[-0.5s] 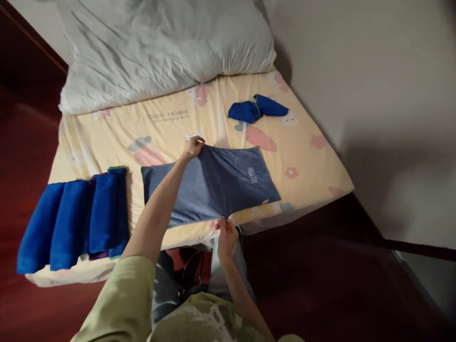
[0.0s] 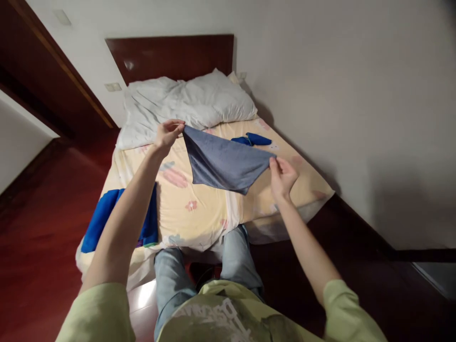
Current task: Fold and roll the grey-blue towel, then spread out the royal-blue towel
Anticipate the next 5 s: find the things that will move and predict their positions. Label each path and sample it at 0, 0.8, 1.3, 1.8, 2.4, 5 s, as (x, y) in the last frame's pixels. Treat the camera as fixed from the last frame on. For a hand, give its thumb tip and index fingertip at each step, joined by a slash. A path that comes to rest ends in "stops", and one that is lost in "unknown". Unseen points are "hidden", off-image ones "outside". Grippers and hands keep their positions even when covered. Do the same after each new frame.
grey-blue towel: (224, 163) (202, 171) (210, 169) (210, 176) (207, 187) (202, 205)
left hand: (185, 126)/(183, 125) (129, 124)/(128, 118) (138, 128)/(137, 124) (131, 129)/(133, 132) (133, 151)/(134, 152) (178, 181)/(176, 185)
right hand: (272, 159)/(271, 161) (272, 114)/(276, 114) (279, 122)/(283, 121) (285, 123)/(285, 127) (269, 140)/(270, 140) unknown

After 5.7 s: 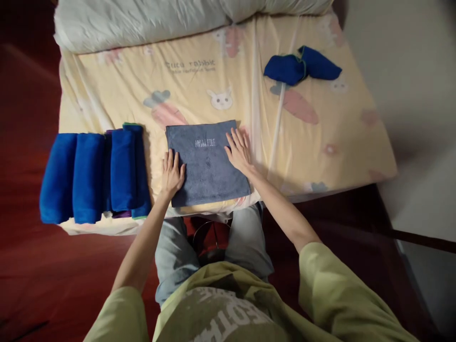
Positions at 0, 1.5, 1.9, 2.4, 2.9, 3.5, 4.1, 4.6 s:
left hand: (185, 166)/(179, 153) (173, 209)/(171, 207) (184, 214)/(188, 199) (175, 210)/(183, 198) (171, 193)/(174, 196) (172, 192)/(172, 189) stops
right hand: (225, 148)/(225, 135) (249, 192)/(249, 192) (244, 200)/(233, 192) (247, 193)/(238, 186) (248, 180)/(245, 181) (247, 177)/(244, 174) stops

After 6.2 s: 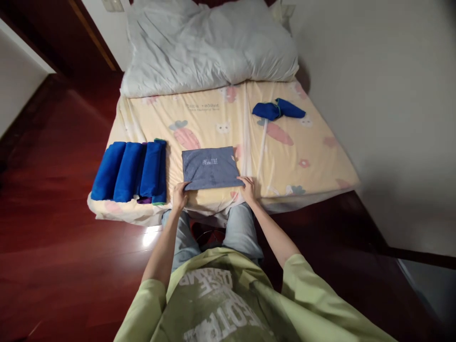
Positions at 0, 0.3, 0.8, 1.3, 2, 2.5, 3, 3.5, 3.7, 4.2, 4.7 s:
grey-blue towel: (212, 168) (210, 180) (209, 176) (210, 176) (210, 177) (210, 176) (210, 175) (211, 181) stops
left hand: (185, 194)/(190, 183) (183, 205)/(186, 196) (181, 187)/(181, 186) (182, 188)/(180, 186) (182, 189)/(180, 187) (183, 189)/(180, 186) (191, 196)/(192, 185) (183, 201)/(189, 191) (183, 195)/(183, 188) (182, 188)/(180, 186) (183, 191)/(181, 190)
right hand: (244, 188)/(236, 180) (243, 197)/(237, 191) (239, 182)/(239, 187) (239, 182)/(238, 185) (238, 184)/(238, 183) (240, 184)/(239, 181) (238, 190)/(233, 181) (244, 194)/(235, 187) (241, 189)/(238, 186) stops

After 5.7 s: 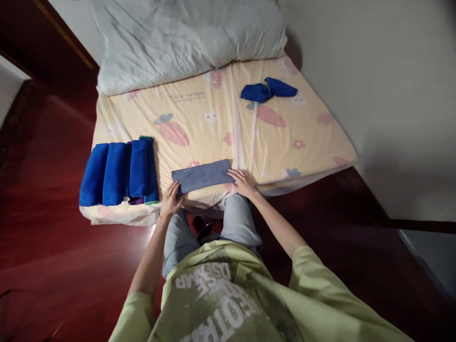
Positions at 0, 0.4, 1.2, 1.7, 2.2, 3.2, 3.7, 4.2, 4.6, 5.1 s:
grey-blue towel: (203, 176) (202, 173) (205, 169) (206, 166) (162, 171) (124, 171) stops
royal-blue towel with green trim: (268, 90) (268, 90) (268, 90) (268, 90) (268, 90) (268, 90) (268, 90) (252, 120) (238, 147) (233, 158)
left hand: (182, 195)/(181, 184) (174, 187)/(175, 179) (174, 175)/(175, 168) (176, 175)/(181, 171) (142, 206)/(148, 196) (181, 197)/(184, 187) (226, 170)/(229, 167) (223, 171)/(227, 168) (225, 170)/(226, 168) (222, 173)/(224, 174)
right hand: (233, 182)/(226, 174) (233, 173)/(228, 168) (226, 164)/(223, 158) (227, 167)/(221, 165) (162, 141)/(159, 144) (189, 152)/(180, 147) (256, 127)/(256, 119) unknown

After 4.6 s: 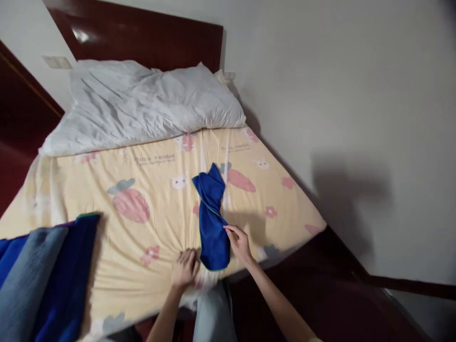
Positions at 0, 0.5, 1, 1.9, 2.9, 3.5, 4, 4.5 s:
royal-blue towel with green trim: (212, 217) (206, 235) (205, 240) (237, 315) (219, 251) (256, 258) (170, 258) (184, 237)
left hand: (196, 259)/(197, 253) (188, 280)/(192, 274) (201, 255)/(201, 246) outside unknown
right hand: (228, 229)/(222, 227) (208, 309)/(205, 291) outside/(183, 340) outside (419, 329)/(415, 317) (340, 299)/(335, 269) (294, 331)/(295, 309) (352, 263)/(335, 239)

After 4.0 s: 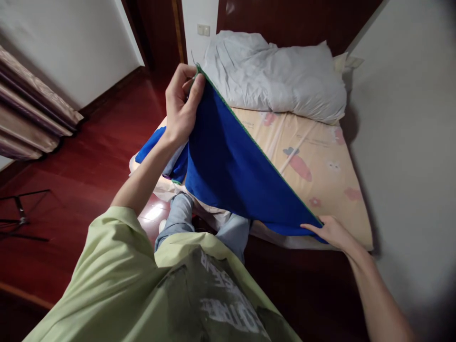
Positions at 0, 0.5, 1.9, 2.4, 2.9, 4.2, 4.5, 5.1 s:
royal-blue towel with green trim: (235, 171) (261, 167) (269, 151) (264, 140) (246, 174) (240, 178) (241, 174) (243, 170)
left hand: (200, 77)/(201, 84) (194, 81)/(189, 81) (216, 86)/(213, 84) unknown
right hand: (300, 224)/(305, 225) (373, 199)/(370, 195) (388, 140)/(391, 146) (349, 177)/(342, 175) (291, 211)/(288, 212) (291, 165)/(292, 165) (292, 161)/(293, 161) (283, 181)/(288, 178)

